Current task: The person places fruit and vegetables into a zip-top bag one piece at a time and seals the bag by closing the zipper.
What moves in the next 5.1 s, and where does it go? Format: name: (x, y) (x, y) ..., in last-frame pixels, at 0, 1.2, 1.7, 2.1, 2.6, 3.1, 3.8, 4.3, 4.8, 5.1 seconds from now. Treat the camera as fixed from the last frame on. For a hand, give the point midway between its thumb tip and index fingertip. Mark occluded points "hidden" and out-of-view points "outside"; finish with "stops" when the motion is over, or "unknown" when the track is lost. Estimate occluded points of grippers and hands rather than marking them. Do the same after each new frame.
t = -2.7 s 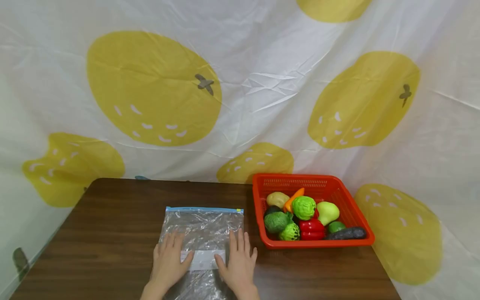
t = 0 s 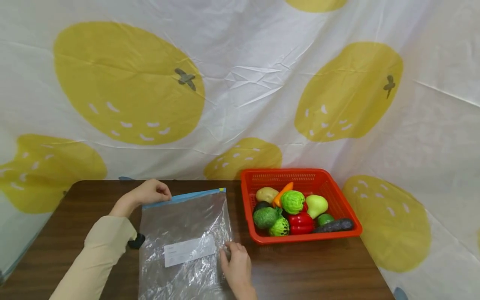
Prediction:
clear zip-top bag with blue zipper: (186, 247) (169, 202) (185, 220) (193, 224) (196, 225) (188, 222) (185, 230) (176, 228) (179, 234) (178, 234)
left hand: (172, 196) (146, 180) (170, 211) (178, 233) (161, 232) (169, 243) (169, 225) (156, 217) (179, 235) (174, 230)
right hand: (221, 239) (208, 235) (208, 230) (207, 230) (205, 234) (203, 240) (206, 259) (211, 265) (215, 250) (218, 256)

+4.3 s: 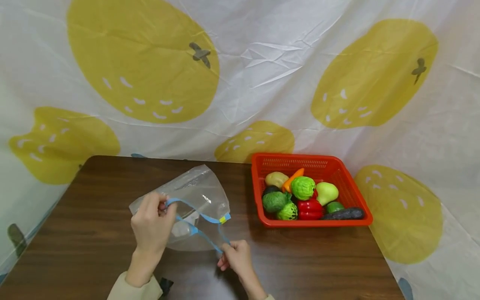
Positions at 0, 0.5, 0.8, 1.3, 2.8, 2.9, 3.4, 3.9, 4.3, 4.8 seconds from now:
left hand: (169, 197) (190, 216) (185, 210) (180, 205) (191, 202) (189, 201) (193, 203) stops
right hand: (219, 245) (224, 231) (226, 237) (230, 238) (228, 235) (229, 236) (228, 230) (281, 194) (293, 178) (291, 178)

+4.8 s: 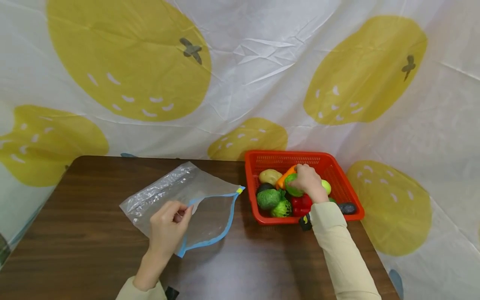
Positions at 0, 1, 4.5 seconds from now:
left hand: (190, 206) (189, 206) (211, 222)

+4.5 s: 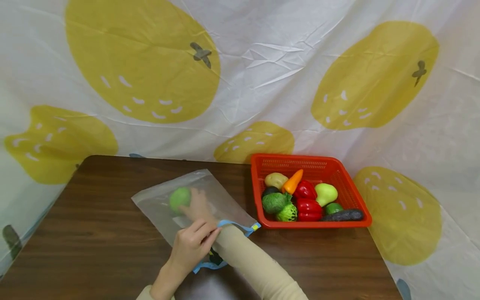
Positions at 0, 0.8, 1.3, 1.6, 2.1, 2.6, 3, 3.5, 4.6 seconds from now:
green avocado: (275, 203) (275, 203) (275, 203) (275, 203) (275, 203) (274, 203) (274, 202) (274, 200) (247, 226)
left hand: (217, 224) (214, 216) stops

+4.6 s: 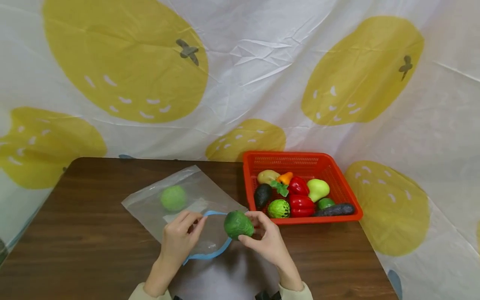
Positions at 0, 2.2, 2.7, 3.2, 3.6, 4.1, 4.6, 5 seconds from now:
green avocado: (239, 225) hidden (157, 213) stops
left hand: (204, 213) (214, 224) (213, 224) (209, 220) stops

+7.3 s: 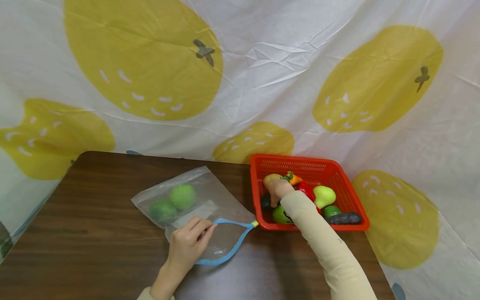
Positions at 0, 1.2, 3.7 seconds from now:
black avocado: (267, 201) (254, 231) hidden
right hand: (267, 195) (251, 225) unknown

